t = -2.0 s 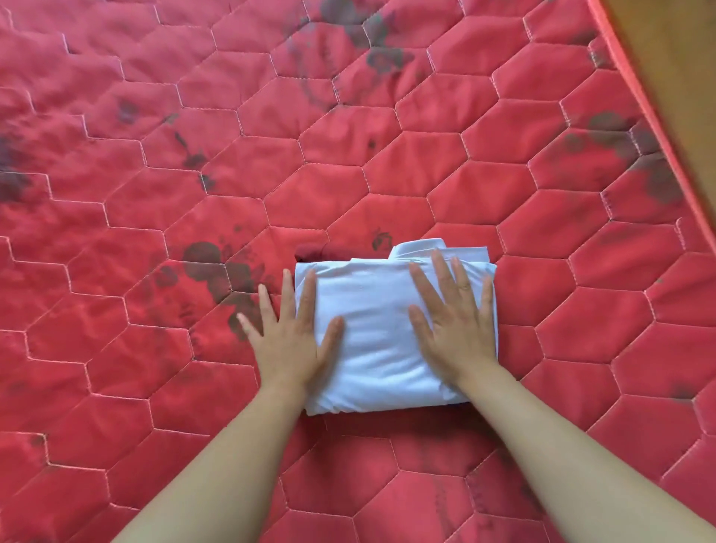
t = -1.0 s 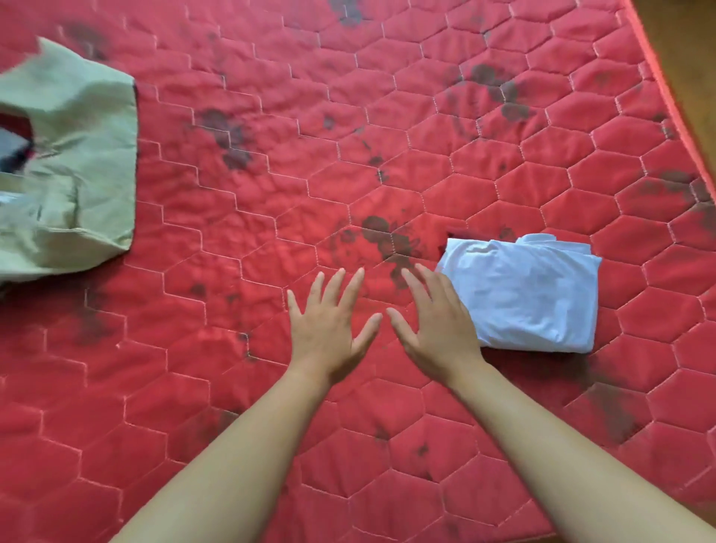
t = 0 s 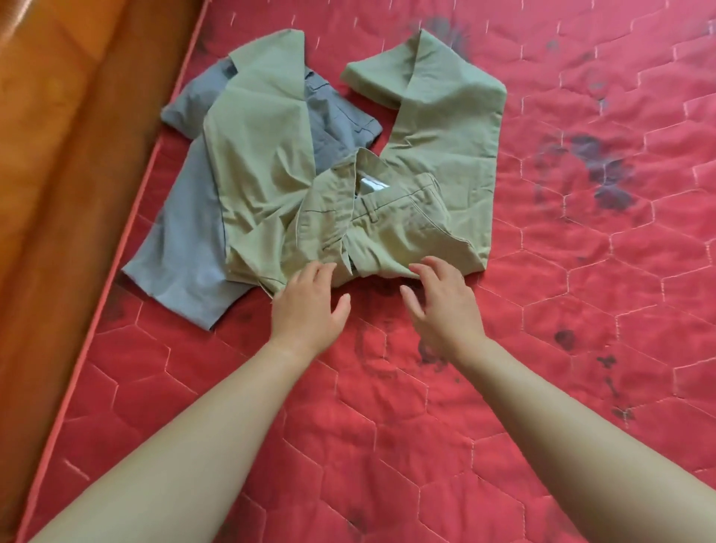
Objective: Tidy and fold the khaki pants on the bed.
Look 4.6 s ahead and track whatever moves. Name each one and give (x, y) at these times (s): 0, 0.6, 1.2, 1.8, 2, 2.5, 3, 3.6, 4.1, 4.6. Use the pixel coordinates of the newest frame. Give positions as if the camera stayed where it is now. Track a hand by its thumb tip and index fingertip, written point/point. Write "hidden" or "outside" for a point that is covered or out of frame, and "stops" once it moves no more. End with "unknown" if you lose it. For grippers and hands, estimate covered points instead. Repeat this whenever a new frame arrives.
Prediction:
khaki pants: (352, 207) (354, 214) (409, 327) (403, 315) (404, 309) (403, 299) (426, 296) outside hidden outside
left hand: (346, 292)/(332, 261) (342, 269)/(343, 255) (394, 427)/(386, 413) (353, 310)/(327, 311) (363, 318)/(361, 273) (368, 297)/(352, 291) (365, 349)/(344, 344) unknown
right hand: (403, 288)/(412, 268) (409, 258)/(434, 224) (547, 442)/(572, 370) (533, 387)/(535, 337) (489, 368)/(501, 322) (528, 338)/(547, 293) (610, 399)/(607, 396) unknown

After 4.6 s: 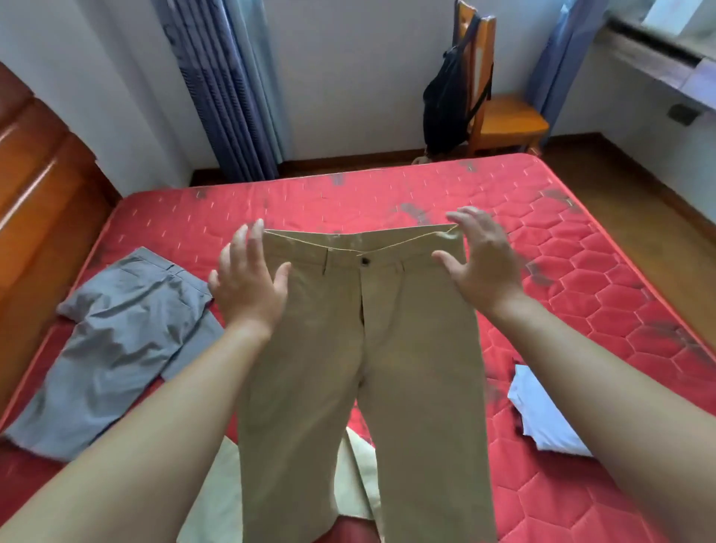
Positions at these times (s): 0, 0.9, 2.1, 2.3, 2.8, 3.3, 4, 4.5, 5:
khaki pants: (364, 375) (365, 383) (372, 410) (374, 417) (364, 417) (345, 419) (321, 469) (317, 495) (356, 453)
left hand: (287, 264)/(259, 225) (384, 429)/(379, 431) (385, 514)/(380, 520) outside outside/(322, 525) outside outside/(195, 529) outside outside/(269, 530)
right hand: (439, 255)/(449, 221) (444, 400)/(444, 377) (493, 448)/(504, 444) (478, 494)/(500, 464) outside/(377, 511) (309, 530)/(319, 516) (297, 484)/(311, 465) outside/(330, 530) outside/(371, 526)

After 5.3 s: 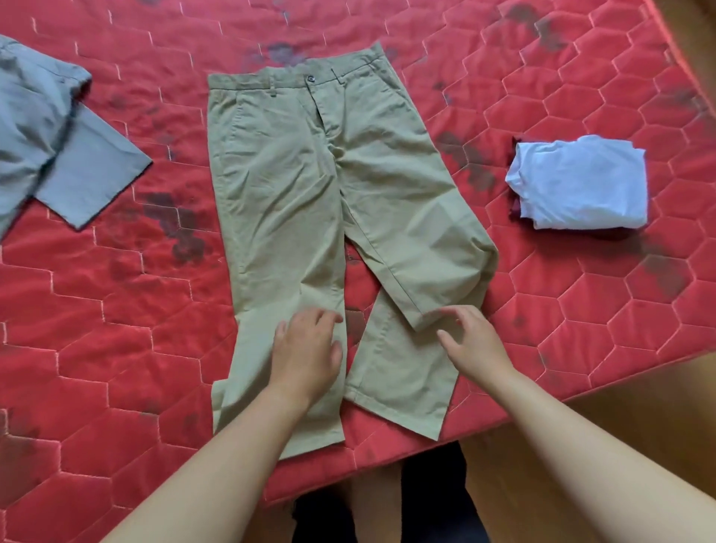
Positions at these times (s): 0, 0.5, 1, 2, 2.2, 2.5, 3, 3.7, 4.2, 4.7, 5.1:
khaki pants: (349, 224) (352, 222) (362, 237) (354, 226) (354, 226) (358, 224) (357, 237) (351, 230) (351, 230) (351, 230) (325, 200)
left hand: (336, 338)/(339, 316) (384, 315)/(370, 306) (419, 370)/(412, 372) (298, 375)/(301, 367) (254, 446)/(248, 431) (249, 446)/(217, 436) (262, 537)/(253, 504) (318, 279)/(312, 258) (322, 195)/(311, 169) (313, 162)/(301, 137) (356, 161)/(352, 149)
right hand: (439, 332)/(439, 312) (477, 299)/(481, 279) (498, 331)/(504, 313) (350, 376)/(347, 364) (330, 414)/(332, 385) (325, 420)/(329, 377) (358, 475)/(351, 437) (352, 261)/(351, 248) (331, 169)/(342, 146) (402, 163)/(418, 142) (415, 190)/(418, 166)

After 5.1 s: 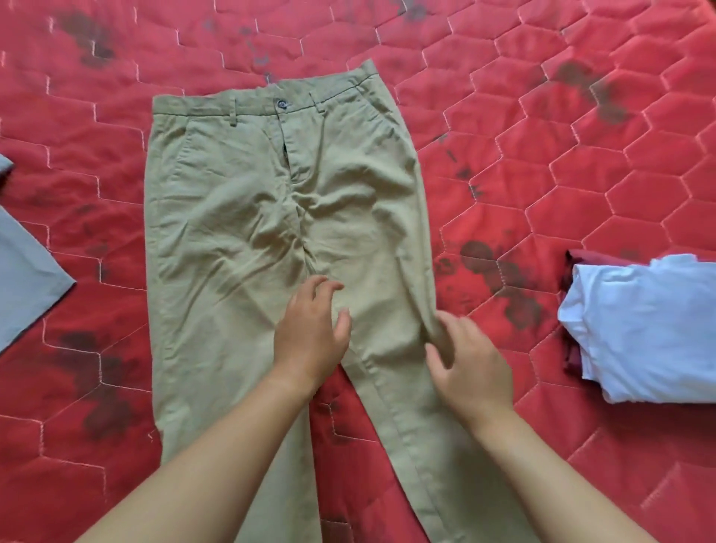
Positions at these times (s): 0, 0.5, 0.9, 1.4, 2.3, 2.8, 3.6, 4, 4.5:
khaki pants: (313, 308) (322, 310) (267, 329) (277, 355) (263, 363) (264, 369) (283, 377) (286, 374) (294, 374)
left hand: (346, 306)/(341, 283) (399, 270)/(410, 254) (147, 367)/(152, 354) (185, 412)/(190, 380) outside outside outside outside outside
right hand: (430, 348)/(436, 312) (470, 350)/(457, 336) (320, 369)/(322, 341) (312, 494)/(317, 436) (349, 538)/(354, 527) outside outside outside/(323, 535) outside

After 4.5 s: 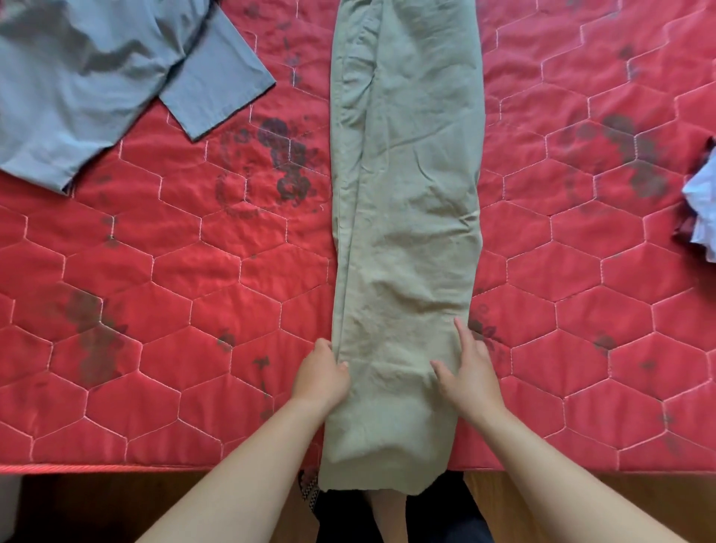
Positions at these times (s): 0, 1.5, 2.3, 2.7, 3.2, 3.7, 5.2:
khaki pants: (408, 218) (391, 116) (401, 173) (401, 196) (397, 217) (397, 240) (413, 112)
left hand: (345, 358)/(334, 346) (316, 101)/(314, 91) (346, 116)/(334, 116) (351, 189)/(345, 202) (350, 286)/(343, 299) (357, 345)/(335, 322) (379, 121)/(343, 82)
right hand: (435, 359)/(454, 314) (342, 45)/(343, 30) (422, 167)/(428, 150) (431, 232)/(436, 199) (428, 314)/(433, 281) (432, 359)/(445, 320) (461, 127)/(484, 85)

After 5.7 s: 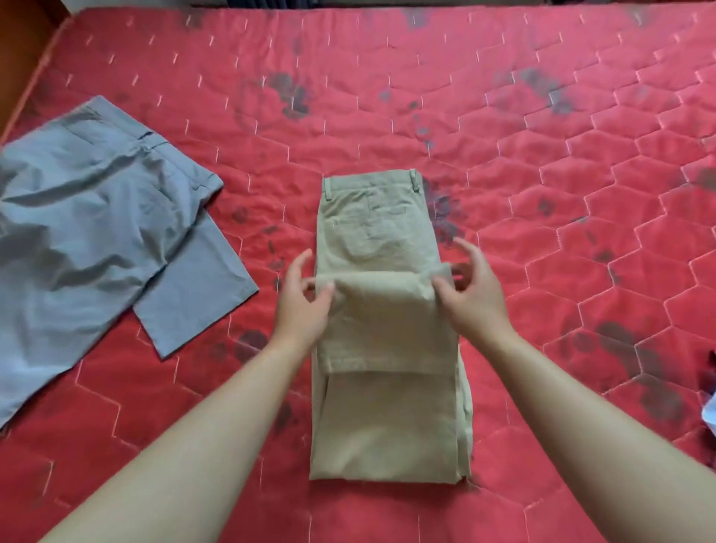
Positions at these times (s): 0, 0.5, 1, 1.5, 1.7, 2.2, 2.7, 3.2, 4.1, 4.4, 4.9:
khaki pants: (388, 336) (383, 315) (385, 321) (389, 325) (382, 342) (382, 342) (406, 465) (416, 529) (419, 476) (411, 462) (404, 459)
left hand: (330, 279)/(307, 245) (339, 260)/(340, 235) (338, 305)/(312, 273) (345, 316)/(316, 281) (347, 349)/(309, 324) (357, 531)/(328, 479) outside outside (341, 413)/(323, 380) (392, 442)/(385, 397) (357, 427)/(327, 391)
right hand: (436, 276)/(451, 237) (416, 255)/(419, 224) (414, 285)/(428, 270) (426, 293)/(450, 278) (425, 349)/(457, 326) (458, 489)/(472, 440) outside outside (433, 378)/(431, 358) (402, 412)/(395, 370) (437, 413)/(469, 368)

